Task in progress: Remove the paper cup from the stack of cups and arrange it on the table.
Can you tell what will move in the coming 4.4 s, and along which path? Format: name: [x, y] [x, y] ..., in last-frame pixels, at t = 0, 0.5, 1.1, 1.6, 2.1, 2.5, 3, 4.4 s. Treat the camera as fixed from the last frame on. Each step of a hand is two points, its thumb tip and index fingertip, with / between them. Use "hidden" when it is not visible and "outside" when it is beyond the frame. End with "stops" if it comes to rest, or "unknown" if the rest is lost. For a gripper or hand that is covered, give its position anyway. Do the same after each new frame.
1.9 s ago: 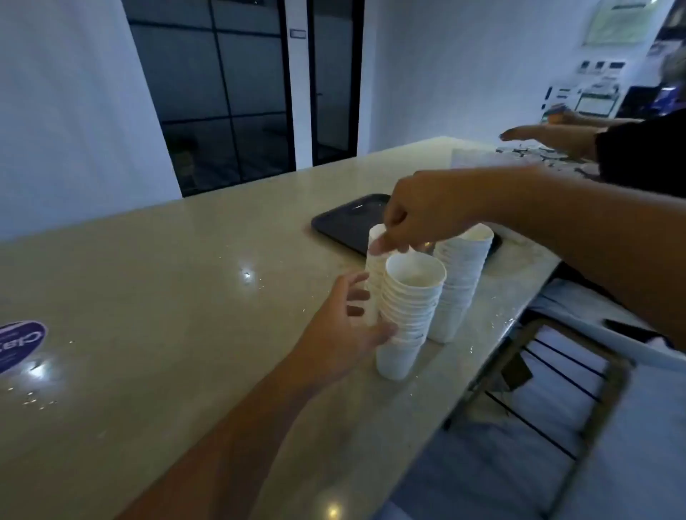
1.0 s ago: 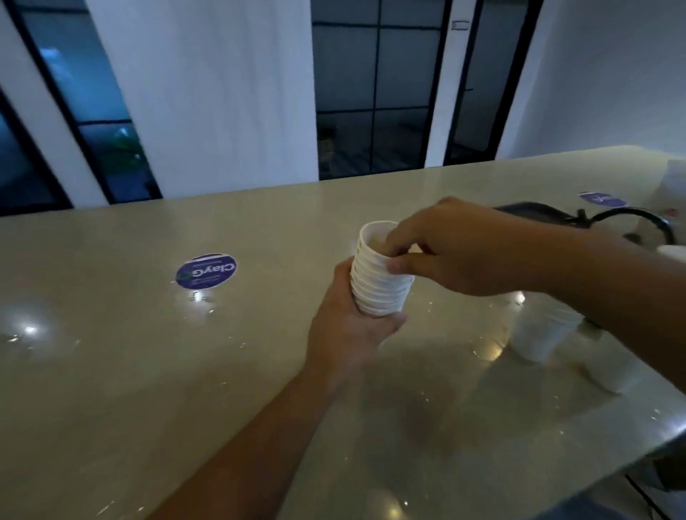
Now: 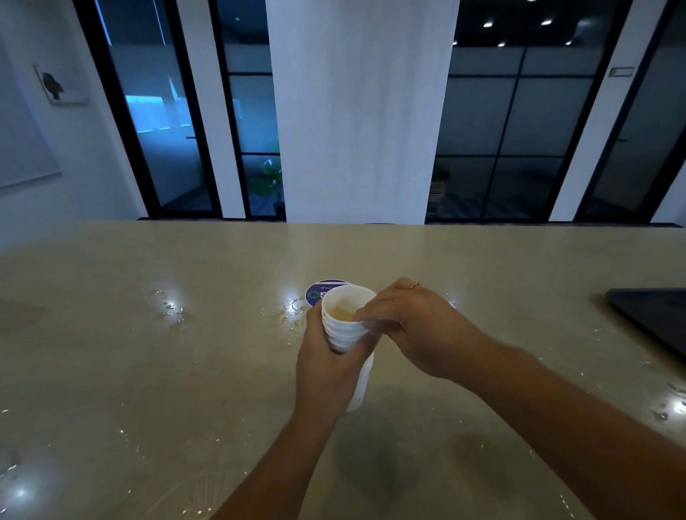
stack of white paper cups: [349, 338] [350, 341] [310, 330] [289, 322] [294, 322] [330, 343] [343, 344] [348, 351]
white paper cup: hidden hidden [373, 246] [339, 289] [334, 293] [333, 287] stops
left hand: [376, 330]/[343, 299] [381, 349]/[342, 306] [342, 349]/[292, 297] [319, 339]/[267, 292] [322, 357]/[276, 304] [358, 369]/[328, 334] [381, 353]/[311, 297] [376, 375]/[336, 331]
right hand: [375, 319]/[350, 318] [363, 318]/[341, 311] [392, 241]/[385, 235] [348, 284]/[345, 284] [348, 296]/[335, 267] [352, 319]/[335, 308] [371, 323]/[360, 319] [376, 286]/[371, 289]

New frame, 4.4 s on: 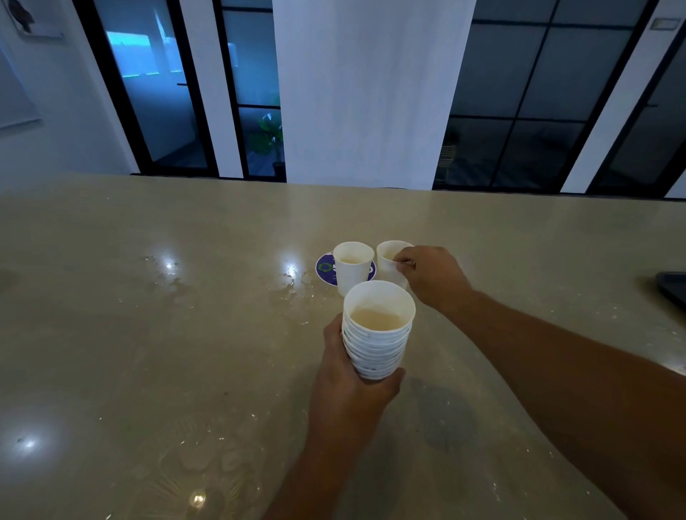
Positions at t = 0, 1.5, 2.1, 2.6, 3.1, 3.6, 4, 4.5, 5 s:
stack of white paper cups: [376, 341] [397, 349] [395, 362] [395, 362] [395, 362] [395, 362] [395, 362] [402, 358] [661, 352]
white paper cup: hidden [458, 231] [453, 209] [478, 161] [450, 273] [434, 273] stops
white paper cup: hidden [448, 254] [439, 234] [410, 226] [331, 280] [333, 299] [354, 291] stops
left hand: [411, 373]/[365, 320] [437, 375]/[398, 309] [487, 277]/[424, 190] [444, 255]/[415, 197] [368, 275]/[324, 254] [358, 311]/[324, 275] [389, 319]/[346, 275] [391, 428]/[389, 361] [630, 404]/[628, 351]
right hand: [402, 262]/[395, 264] [500, 207]/[483, 197] [502, 180]/[483, 169] [545, 142]/[531, 138] [463, 269]/[459, 265] [446, 272]/[445, 249] [468, 267]/[470, 233] [387, 403]/[414, 318] [614, 370]/outside

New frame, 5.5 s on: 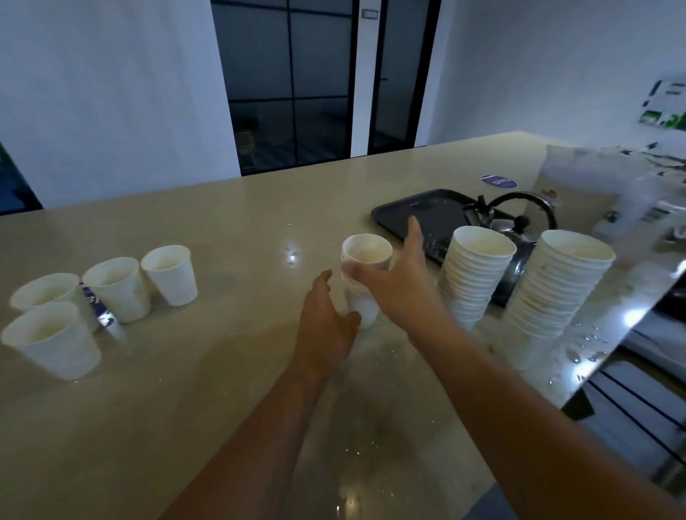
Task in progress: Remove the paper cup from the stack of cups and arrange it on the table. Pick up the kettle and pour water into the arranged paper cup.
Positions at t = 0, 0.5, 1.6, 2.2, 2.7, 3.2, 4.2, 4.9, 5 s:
steel kettle with black handle: [508, 249] [508, 249] [511, 238] [520, 74] [264, 204] [205, 377] [231, 366] stops
left hand: [360, 314]/[333, 272] [482, 201]/[496, 183] [455, 160]/[468, 155] outside [51, 49]/[102, 46] [132, 319]/[137, 292] [158, 293]/[145, 298] stops
right hand: [344, 265]/[412, 214] [512, 130]/[507, 135] [519, 184]/[529, 201] outside outside/[277, 24] [156, 274]/[186, 285] [171, 281]/[194, 292] stops

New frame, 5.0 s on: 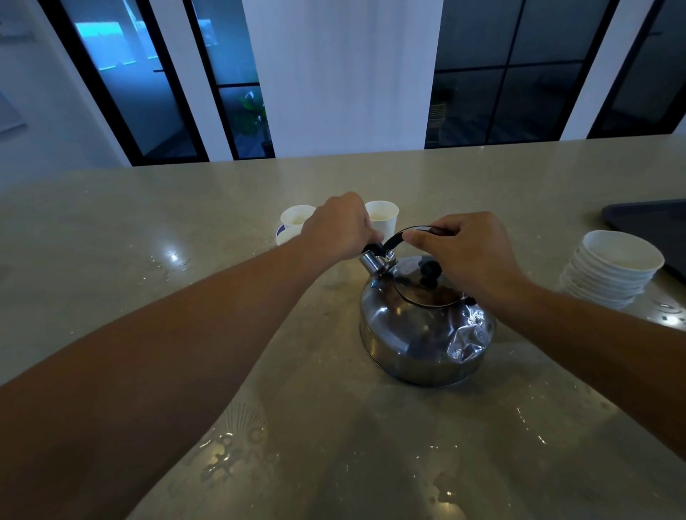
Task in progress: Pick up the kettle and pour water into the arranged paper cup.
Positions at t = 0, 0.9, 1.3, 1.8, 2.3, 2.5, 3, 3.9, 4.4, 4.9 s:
steel kettle with black handle: [426, 319] [426, 320] [425, 312] [378, 241] [363, 215] [363, 212] [365, 214] [410, 190] [418, 200] [422, 204]
left hand: [382, 236]/[369, 237] [381, 235]/[367, 236] [406, 250]/[390, 238] [355, 156]/[348, 152] [329, 136]/[322, 134] [322, 135]/[318, 134] [324, 142]/[319, 141] [380, 106]/[371, 103] [385, 125]/[377, 122] [384, 134]/[371, 134]
right hand: [405, 227]/[417, 242] [404, 227]/[416, 240] [400, 220]/[414, 238] [347, 129]/[381, 151] [316, 112]/[341, 124] [309, 113]/[348, 122] [308, 122]/[338, 132] [367, 68]/[390, 83] [372, 88]/[393, 100] [368, 103]/[389, 111]

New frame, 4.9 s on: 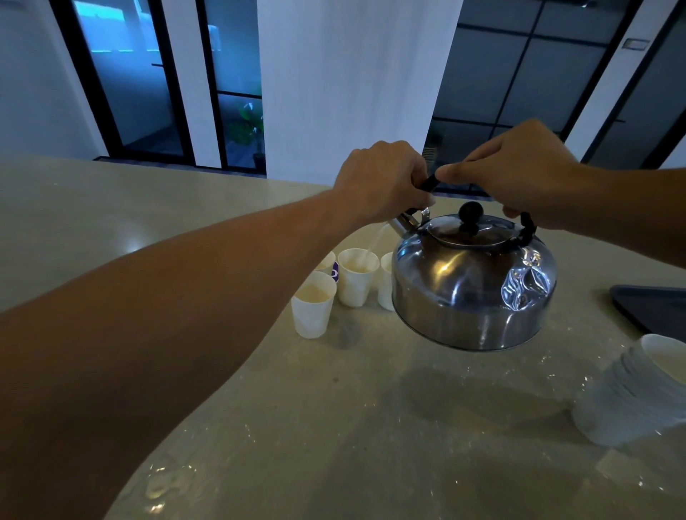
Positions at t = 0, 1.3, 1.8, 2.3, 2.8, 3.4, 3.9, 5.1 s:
steel kettle with black handle: [473, 280] [487, 288] [507, 298] [515, 297] [517, 302] [509, 309] [489, 447] [457, 484]
left hand: [434, 194]/[417, 190] [473, 194]/[454, 188] [479, 215]/[463, 210] [479, 216]/[465, 211] [480, 220]/[468, 214] [490, 202]/[486, 193] [464, 315]/[458, 308] [441, 348]/[420, 335]
right hand: [435, 164]/[453, 174] [478, 166]/[510, 203] [479, 191]/[513, 219] [478, 192]/[513, 217] [480, 196]/[513, 222] [505, 184]/[532, 220] [481, 308]/[515, 341] [458, 344]/[479, 382]

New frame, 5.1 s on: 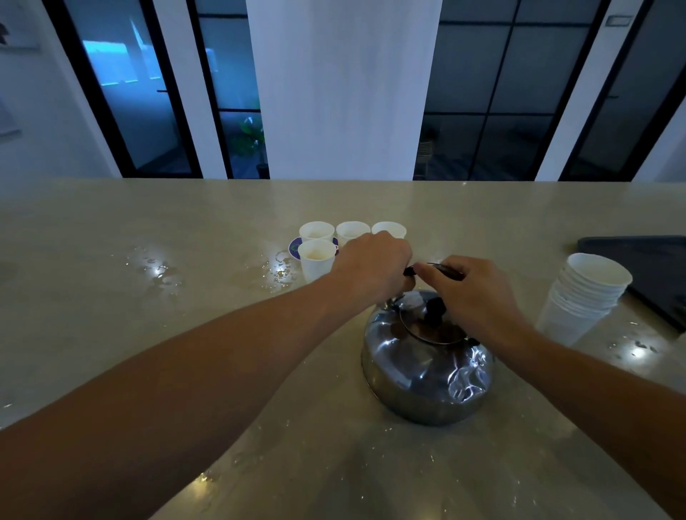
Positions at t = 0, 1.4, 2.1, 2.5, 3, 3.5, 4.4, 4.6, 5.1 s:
steel kettle with black handle: [427, 359] [381, 260] [379, 271] [391, 293] [434, 352] [453, 367] [469, 388] stops
left hand: [411, 270]/[397, 265] [347, 196]/[328, 198] [348, 203]/[333, 203] [376, 218]/[362, 212] [419, 277]/[402, 263] [431, 292]/[413, 280] [452, 302]/[431, 298] [493, 281]/[485, 277] [573, 314]/[553, 258]
right hand: [418, 260]/[438, 288] [339, 176]/[379, 190] [342, 185]/[372, 202] [376, 197]/[400, 222] [422, 253]/[450, 282] [437, 269]/[477, 299] [493, 288]/[479, 285] [551, 253]/[555, 236] [572, 277]/[598, 265]

